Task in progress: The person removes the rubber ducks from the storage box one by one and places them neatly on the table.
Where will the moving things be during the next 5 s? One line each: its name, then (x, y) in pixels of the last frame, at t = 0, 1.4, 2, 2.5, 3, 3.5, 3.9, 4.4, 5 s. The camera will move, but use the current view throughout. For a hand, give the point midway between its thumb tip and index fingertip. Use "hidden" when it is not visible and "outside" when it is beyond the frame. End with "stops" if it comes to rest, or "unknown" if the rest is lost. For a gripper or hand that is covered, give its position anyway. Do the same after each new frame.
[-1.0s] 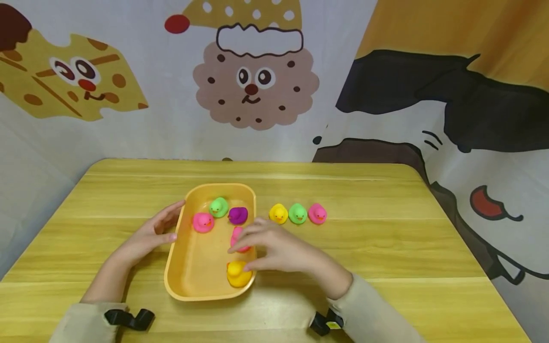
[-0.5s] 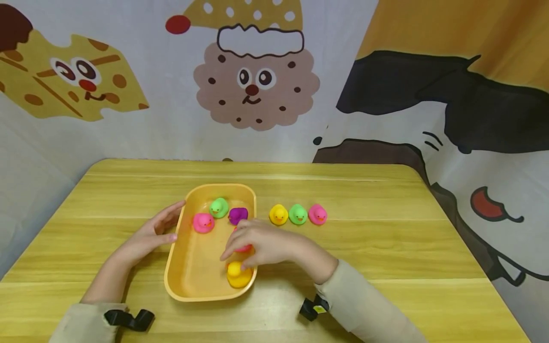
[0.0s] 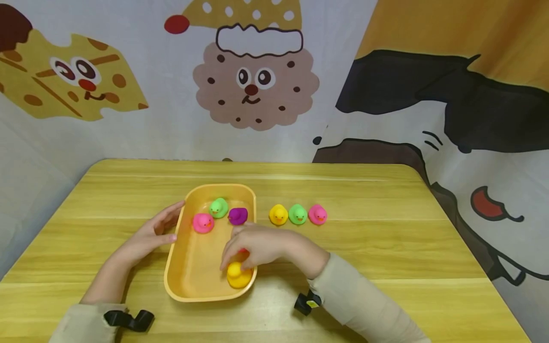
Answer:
yellow rubber duck: (238, 275) (227, 267) (230, 249) (243, 236) (270, 219) (293, 211) (310, 207) (326, 205) (336, 206)
right hand: (232, 272) (225, 263) (231, 247) (248, 233) (276, 219) (299, 211) (315, 208) (333, 206) (341, 206)

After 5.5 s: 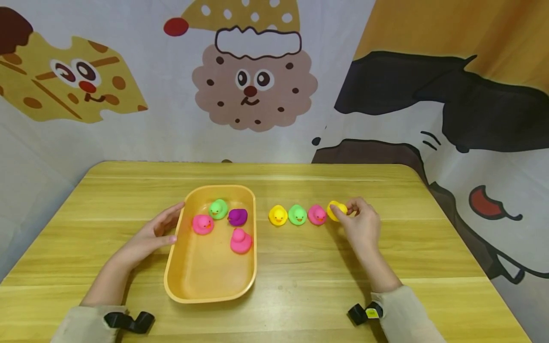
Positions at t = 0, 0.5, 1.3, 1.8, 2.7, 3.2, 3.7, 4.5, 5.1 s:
right hand: (341, 209) (342, 212) (340, 214) (342, 211) (321, 209) (278, 212) (237, 222) (210, 223) (205, 222)

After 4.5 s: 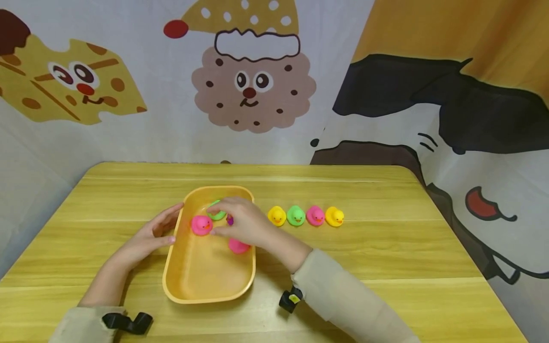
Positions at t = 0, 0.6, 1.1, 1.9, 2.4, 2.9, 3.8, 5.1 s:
pink rubber duck: (202, 225) (202, 225) (202, 225) (201, 225) (200, 224) (202, 220) (226, 217) (306, 204)
right hand: (209, 224) (204, 223) (201, 224) (198, 226) (198, 224) (200, 221) (227, 221) (309, 209)

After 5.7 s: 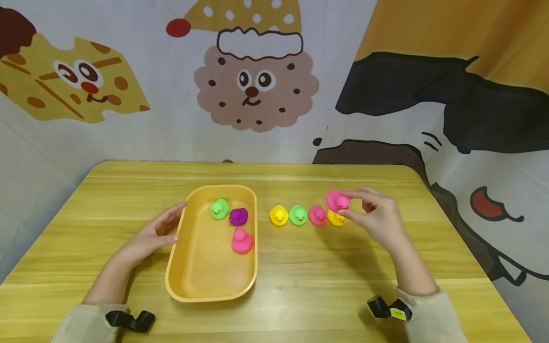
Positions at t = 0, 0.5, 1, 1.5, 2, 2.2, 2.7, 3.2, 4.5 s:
pink rubber duck: (338, 201) (357, 201) (362, 208) (359, 212) stops
right hand: (344, 205) (363, 204) (366, 209) (365, 213) (362, 216) (361, 216) (361, 216) (365, 207) (307, 213)

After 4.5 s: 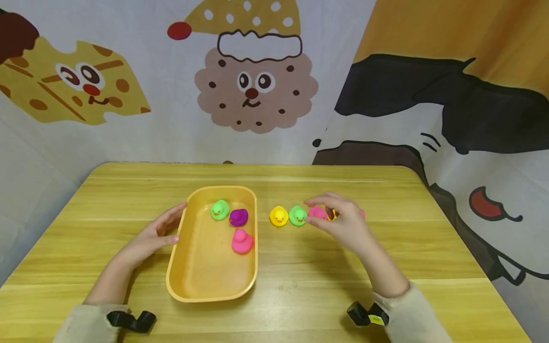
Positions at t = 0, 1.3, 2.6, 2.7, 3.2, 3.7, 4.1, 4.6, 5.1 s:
pink rubber duck: (242, 242) (242, 242) (240, 243) (240, 243) (235, 240) (229, 234) (230, 227) (244, 218) (270, 207)
right hand: (307, 213) (238, 225) (239, 243) (239, 242) (236, 237) (230, 231) (234, 225) (248, 217) (274, 208)

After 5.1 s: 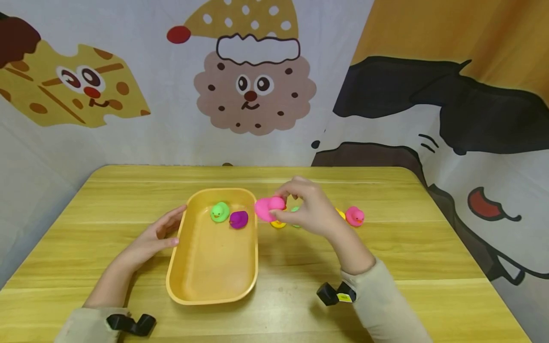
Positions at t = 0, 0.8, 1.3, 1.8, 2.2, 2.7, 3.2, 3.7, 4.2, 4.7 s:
pink rubber duck: (269, 208) (320, 195) (343, 197) (363, 201) (370, 206) (377, 210) (377, 214) (375, 217) stops
right hand: (273, 209) (328, 200) (352, 202) (369, 204) (376, 209) (384, 211) (383, 214) stops

